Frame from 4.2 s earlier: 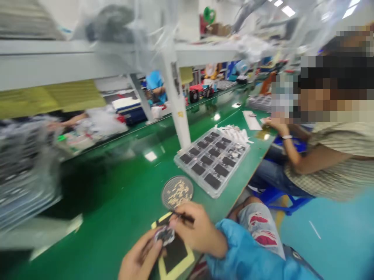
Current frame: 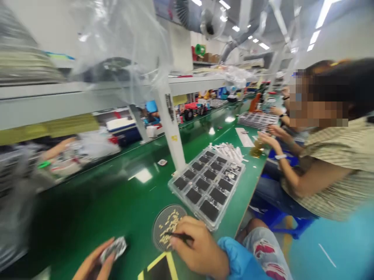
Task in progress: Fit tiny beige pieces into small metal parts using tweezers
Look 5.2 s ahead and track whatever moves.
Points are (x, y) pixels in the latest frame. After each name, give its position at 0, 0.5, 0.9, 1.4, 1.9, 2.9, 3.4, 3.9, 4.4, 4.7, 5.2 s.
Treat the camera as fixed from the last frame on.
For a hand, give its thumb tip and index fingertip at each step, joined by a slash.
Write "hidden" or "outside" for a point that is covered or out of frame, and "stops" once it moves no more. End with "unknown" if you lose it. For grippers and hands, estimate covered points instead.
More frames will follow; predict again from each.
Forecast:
black tweezers: (180, 236) (188, 241) (194, 237) (185, 247) (161, 244) (164, 246) (170, 245) (163, 266) (160, 273) (164, 268) (164, 265)
small silver metal part: (114, 250) (145, 178) (114, 203) outside stops
small silver metal part: (162, 163) (162, 163) (156, 172) outside outside outside outside outside outside outside outside
left hand: (119, 238)/(115, 231) (151, 178)/(146, 171) (163, 167)/(160, 165) (137, 274)/(141, 262) outside/(140, 274) outside/(138, 276) outside/(137, 275) outside/(136, 273) outside/(136, 271) outside/(137, 267) outside/(138, 265)
right hand: (172, 244)/(172, 244) (187, 257)/(187, 268) (185, 245)/(184, 251) (171, 266)/(172, 257) (147, 263)/(152, 258) (150, 264)/(154, 259) (156, 261)/(157, 258) (150, 279)/(145, 279) outside outside outside

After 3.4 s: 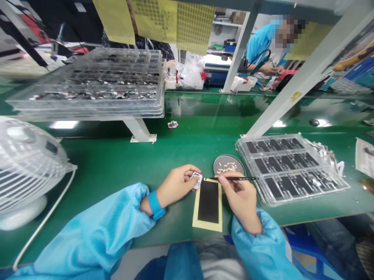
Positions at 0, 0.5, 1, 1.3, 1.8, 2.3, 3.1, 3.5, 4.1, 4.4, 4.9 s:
black tweezers: (235, 179) (228, 186) (225, 188) (229, 188) (228, 186) (236, 195) (323, 171) (285, 187) (225, 188) (223, 185) (227, 185)
small silver metal part: (196, 180) (198, 180) (198, 180) (198, 179) (198, 180) (198, 179) (215, 187) (209, 192) (209, 190) (211, 191) (212, 189)
left hand: (201, 177)/(201, 174) (202, 177)/(201, 173) (201, 177)/(201, 172) (202, 175)/(202, 170) (202, 178)/(203, 170) (202, 178)/(202, 170) (209, 177)/(205, 175) (211, 189)/(209, 179) (209, 198)/(211, 177) (208, 193)/(212, 177) (212, 194)/(211, 176)
right hand: (220, 178)/(220, 177) (214, 184)/(214, 181) (212, 185)/(210, 182) (214, 186)/(214, 183) (213, 185)/(212, 184) (227, 195)/(223, 200) (314, 180)/(318, 178) (270, 189)/(274, 189) (212, 189)/(216, 202) (213, 189)/(217, 203) (210, 190)/(216, 182)

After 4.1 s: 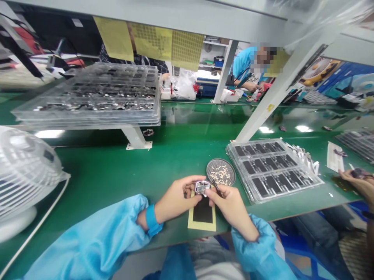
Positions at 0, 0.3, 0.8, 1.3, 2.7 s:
left hand: (203, 198)/(205, 179) (202, 194)/(206, 179) (205, 194)/(205, 179) (204, 193)/(208, 182) (199, 190)/(204, 183)
right hand: (206, 190)/(210, 202) (206, 189)/(210, 203) (203, 190)/(209, 183) (203, 187)/(205, 185) (207, 192)/(205, 189)

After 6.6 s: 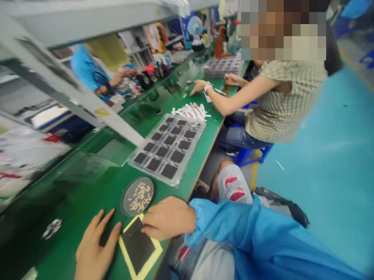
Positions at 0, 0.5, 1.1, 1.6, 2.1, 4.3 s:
black tweezers: (140, 227) (147, 221) (158, 202) (150, 206) (155, 206) hidden
small silver metal part: (158, 112) (158, 112) (158, 112) (158, 112) (158, 112) (146, 132)
left hand: (120, 223)/(117, 210) (121, 209)/(116, 200) (121, 207)/(118, 199) (125, 252)/(124, 238) (122, 263)/(120, 249) (146, 127)/(145, 127)
right hand: (144, 232)/(152, 224) (142, 228)/(147, 226) (146, 216)/(150, 215) (148, 216)/(157, 214) (150, 212)/(158, 209) (156, 229)/(154, 229)

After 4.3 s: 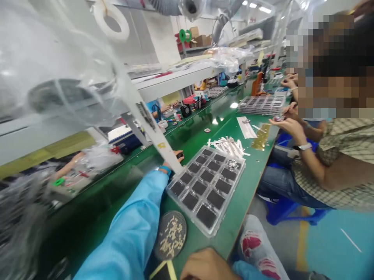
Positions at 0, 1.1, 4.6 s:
small silver metal part: (179, 156) (159, 275) (138, 278)
left hand: (183, 154)/(182, 153) outside outside/(139, 268)
right hand: outside (183, 264)/(186, 265) (173, 271)/(176, 261)

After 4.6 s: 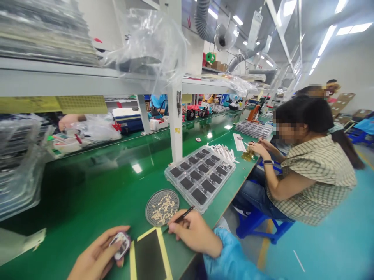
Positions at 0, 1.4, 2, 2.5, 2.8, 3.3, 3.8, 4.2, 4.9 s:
black tweezers: (179, 219) (156, 225) (159, 226) (156, 225) (155, 227) (153, 228) (154, 228) (163, 225) (155, 236)
small silver metal part: (120, 244) (122, 261) (120, 262) (121, 260) (114, 265) (115, 266) (118, 265) (118, 266) (124, 262)
left hand: (125, 237)/(127, 230) (121, 257)/(133, 243) (121, 255)/(132, 242) (121, 253)/(132, 243) (115, 259)/(127, 248) (115, 259)/(128, 250) (117, 261)/(130, 250) (123, 250)/(131, 243) (123, 260)/(135, 240)
right hand: (168, 227)/(168, 225) (143, 235)/(146, 232) (148, 232)/(150, 231) (144, 234)/(148, 232) (142, 236)/(145, 235) (141, 237)/(143, 237) (142, 235)/(143, 235) (151, 234)/(151, 232) (143, 245)/(141, 243)

